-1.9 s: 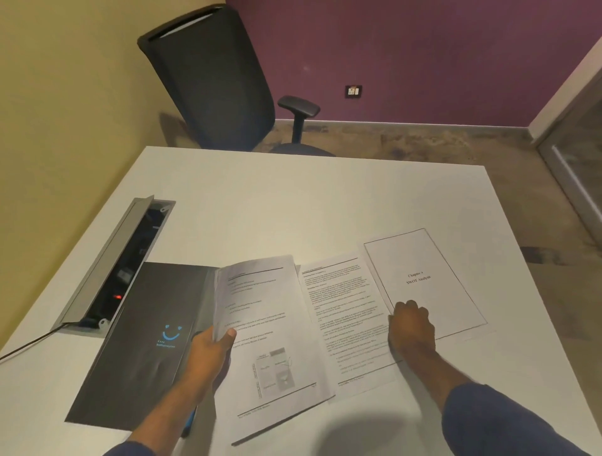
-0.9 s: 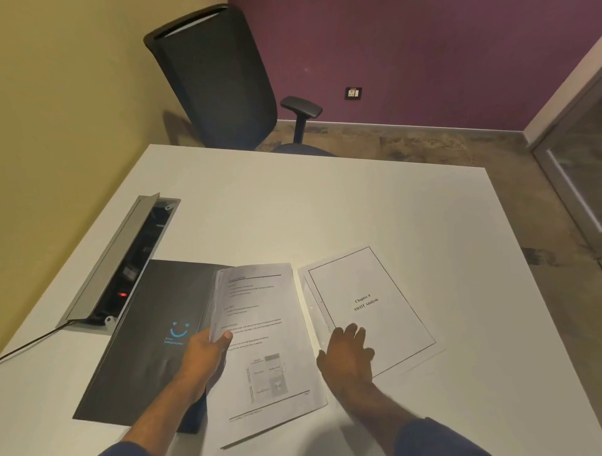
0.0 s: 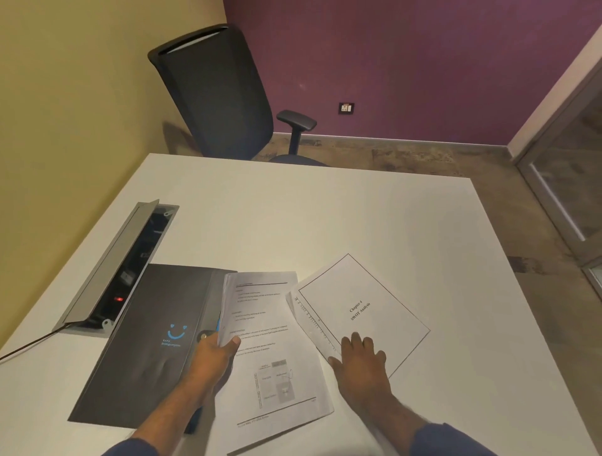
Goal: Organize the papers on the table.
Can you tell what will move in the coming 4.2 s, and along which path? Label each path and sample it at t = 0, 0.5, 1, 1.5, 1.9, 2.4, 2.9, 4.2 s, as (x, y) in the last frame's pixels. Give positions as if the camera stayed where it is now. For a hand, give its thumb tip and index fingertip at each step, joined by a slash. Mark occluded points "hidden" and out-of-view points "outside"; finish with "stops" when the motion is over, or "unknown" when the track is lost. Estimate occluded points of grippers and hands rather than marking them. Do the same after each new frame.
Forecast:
stack of printed papers: (269, 356) (296, 355) (293, 348) (303, 338) (309, 337) (330, 330) (347, 315) (327, 308)
bordered chapter title sheet: (362, 315) (365, 321) (353, 307) (313, 316) (318, 327) hidden hidden hidden
left hand: (237, 338)/(238, 337) (273, 341)/(272, 335) (267, 333)/(266, 330) (278, 312)/(295, 313) (280, 321)/(284, 316) (280, 318)/(283, 321) (315, 316)/(315, 302) (285, 299)/(288, 296)
right hand: (334, 357)/(348, 352) (326, 352)/(338, 338) (352, 332)/(341, 332) (273, 353)/(283, 331) (269, 394)/(275, 353) (365, 317)/(366, 297) (371, 310)/(379, 295) (381, 344)/(402, 323)

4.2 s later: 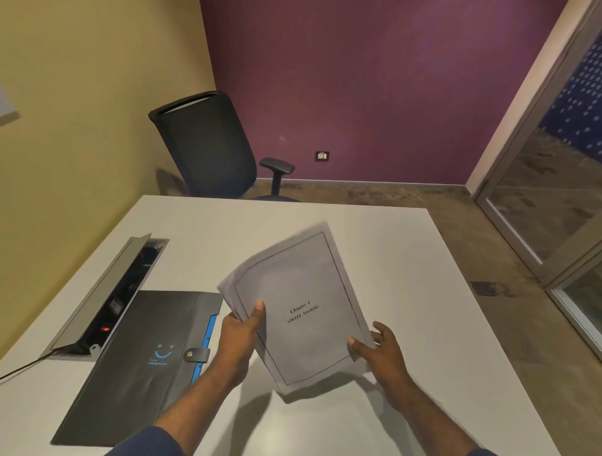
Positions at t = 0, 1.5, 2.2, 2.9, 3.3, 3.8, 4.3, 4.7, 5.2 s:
stack of printed papers: (301, 310) (304, 300) (313, 328) (312, 320) (314, 327) (319, 323) (315, 302) (320, 338) (303, 331)
left hand: (263, 300)/(266, 300) (262, 308)/(264, 305) (274, 355)/(276, 349) (261, 310)/(248, 325) (270, 297)/(259, 307) (284, 307)/(277, 286) (291, 302)/(291, 288) (294, 344)/(298, 349) (273, 311)/(274, 312)
right hand: (349, 341)/(368, 324) (351, 319)/(353, 327) (348, 371)/(355, 392) (355, 312)/(388, 269) (333, 313)/(350, 319) (340, 313)/(340, 305) (344, 315)/(339, 317) (346, 355)/(339, 355) (332, 348)/(327, 336)

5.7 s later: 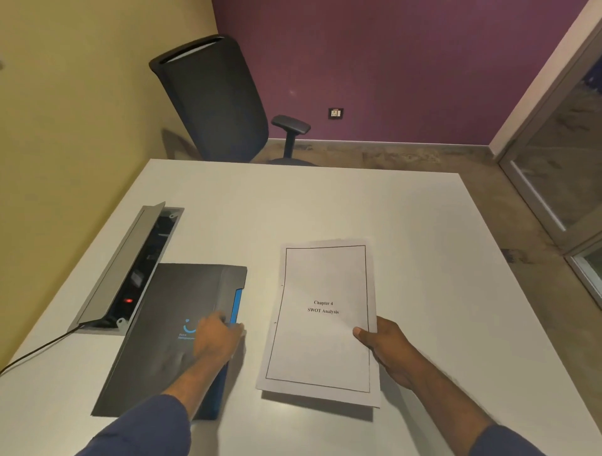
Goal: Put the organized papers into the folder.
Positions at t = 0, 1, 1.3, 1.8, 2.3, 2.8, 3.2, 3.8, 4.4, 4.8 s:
black expanding folder with blue smiley: (173, 335) (162, 332) (157, 332) (169, 334) (162, 328) (178, 320) (184, 320) (208, 328) (208, 327) (204, 322)
stack of printed papers: (323, 318) (303, 322) (291, 307) (287, 321) (285, 320) (280, 295) (271, 284) (236, 284) (229, 294) (229, 293)
left hand: (240, 323)/(228, 325) (227, 349)/(244, 325) (238, 332)/(240, 341) (236, 351)/(199, 317) (212, 338)/(222, 320) (201, 304)/(204, 275) (213, 297)/(214, 277) (223, 297)/(226, 269) (204, 298)/(214, 257) (220, 301)/(223, 258)
right hand: (355, 331)/(349, 322) (331, 332)/(330, 331) (319, 320)/(316, 315) (318, 327)/(317, 331) (315, 323)/(311, 329) (310, 295)/(308, 297) (309, 267)/(307, 265) (253, 260)/(252, 251) (240, 295)/(242, 280) (230, 276)/(240, 260)

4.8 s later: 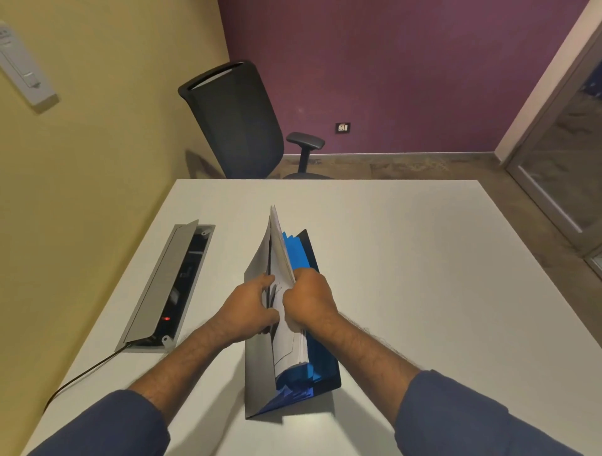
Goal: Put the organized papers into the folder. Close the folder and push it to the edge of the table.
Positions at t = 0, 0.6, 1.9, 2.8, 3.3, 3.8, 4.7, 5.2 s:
black expanding folder with blue smiley: (282, 334) (280, 333) (298, 342) (302, 344) (302, 344) (302, 344) (295, 349) (243, 313)
left hand: (276, 314)/(273, 272) (287, 317)/(278, 274) (343, 350)/(334, 325) (329, 361)/(318, 322) (328, 361)/(318, 323) (321, 367)/(311, 323) (259, 350)/(244, 349) (204, 323)/(190, 318)
right hand: (284, 289)/(291, 273) (280, 313)/(293, 300) (364, 331)/(357, 325) (338, 332)/(340, 336) (339, 345)/(334, 335) (346, 335)/(346, 338) (339, 363)/(342, 362) (289, 326)/(296, 325)

